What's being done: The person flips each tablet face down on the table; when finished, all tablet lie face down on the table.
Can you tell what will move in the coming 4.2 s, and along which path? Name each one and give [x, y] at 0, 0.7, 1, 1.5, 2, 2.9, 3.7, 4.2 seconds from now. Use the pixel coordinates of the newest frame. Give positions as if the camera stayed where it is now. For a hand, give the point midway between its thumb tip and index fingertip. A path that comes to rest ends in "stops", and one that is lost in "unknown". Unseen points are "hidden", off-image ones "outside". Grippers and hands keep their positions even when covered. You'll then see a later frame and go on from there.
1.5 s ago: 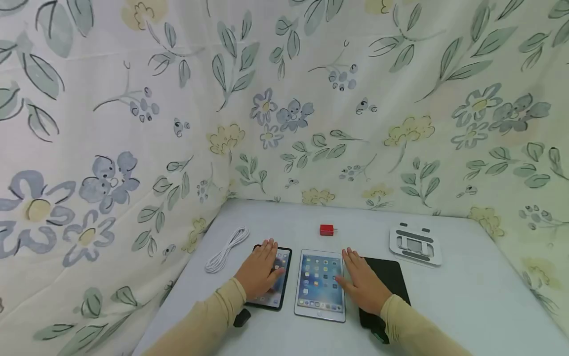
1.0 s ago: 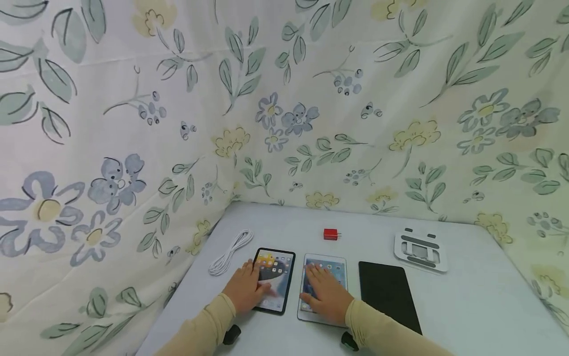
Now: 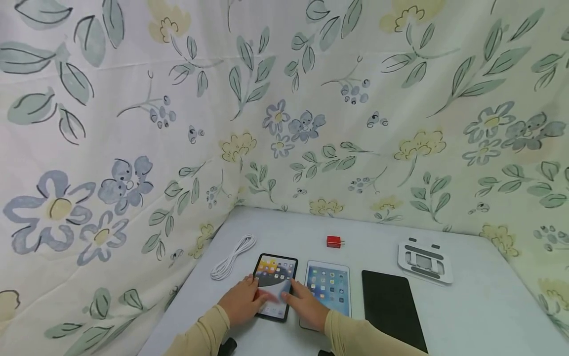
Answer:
gray tablet with black bezel: [273, 287] [275, 280] [278, 275] [277, 279] [270, 278] [259, 282] [264, 288] [263, 286]
left hand: [261, 291] [273, 292] [278, 285] [281, 275] [270, 267] [239, 276] [246, 289] [265, 277]
right hand: [284, 287] [286, 277] [283, 274] [280, 272] [275, 277] [267, 311] [269, 317] [287, 304]

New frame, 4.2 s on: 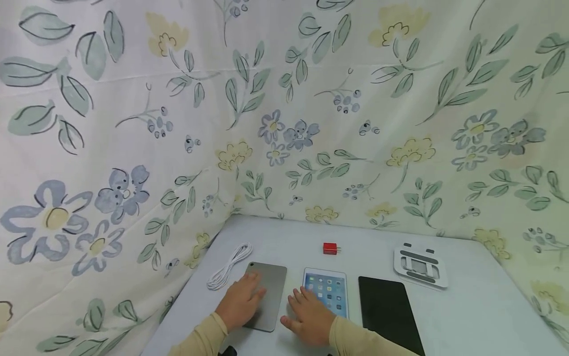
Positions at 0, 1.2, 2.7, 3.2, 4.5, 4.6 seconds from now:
gold tablet with white bezel: [325, 303] [325, 303] [325, 301] [328, 295] [323, 292] [323, 291]
left hand: [262, 284] [307, 311] [309, 313] [316, 313] [326, 281] [326, 281]
right hand: [284, 311] [331, 309] [342, 288] [343, 275] [323, 277] [323, 277]

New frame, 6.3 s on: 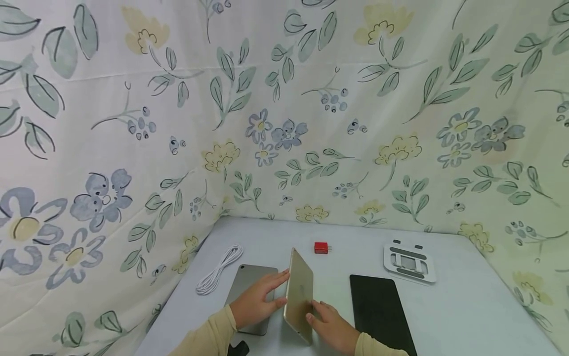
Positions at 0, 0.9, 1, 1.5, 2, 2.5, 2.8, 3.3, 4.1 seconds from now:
gold tablet with white bezel: [300, 296] [306, 300] [306, 300] [307, 303] stops
left hand: [288, 287] [287, 299] [287, 300] [289, 305] [290, 309] [290, 311] [290, 307] [302, 301] [332, 310]
right hand: [307, 309] [320, 307] [320, 307] [320, 309] [319, 310] [322, 306] [324, 305] [334, 302] [364, 307]

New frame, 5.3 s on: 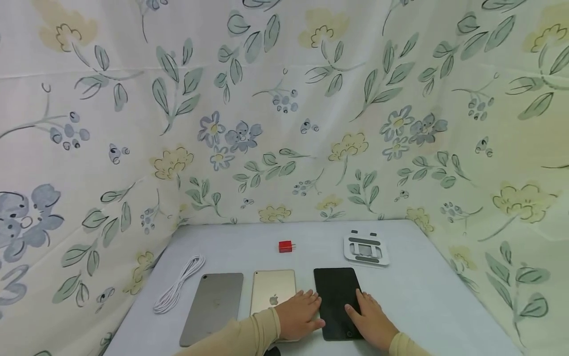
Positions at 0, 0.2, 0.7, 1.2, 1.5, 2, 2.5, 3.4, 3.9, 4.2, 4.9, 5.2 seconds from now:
dark gray tablet with black screen: [341, 303] [341, 303] [343, 303] [343, 299] [342, 297] [341, 294] [341, 294] [331, 293] [323, 295] [322, 297] [330, 300] [334, 301]
left hand: [324, 315] [324, 314] [324, 316] [324, 314] [324, 314] [327, 314] [337, 311] [333, 279] [313, 284] [307, 291] [311, 305] [315, 307]
right hand: [351, 299] [353, 297] [357, 291] [360, 282] [358, 279] [355, 276] [348, 273] [332, 278] [330, 292] [330, 294] [340, 294] [343, 294]

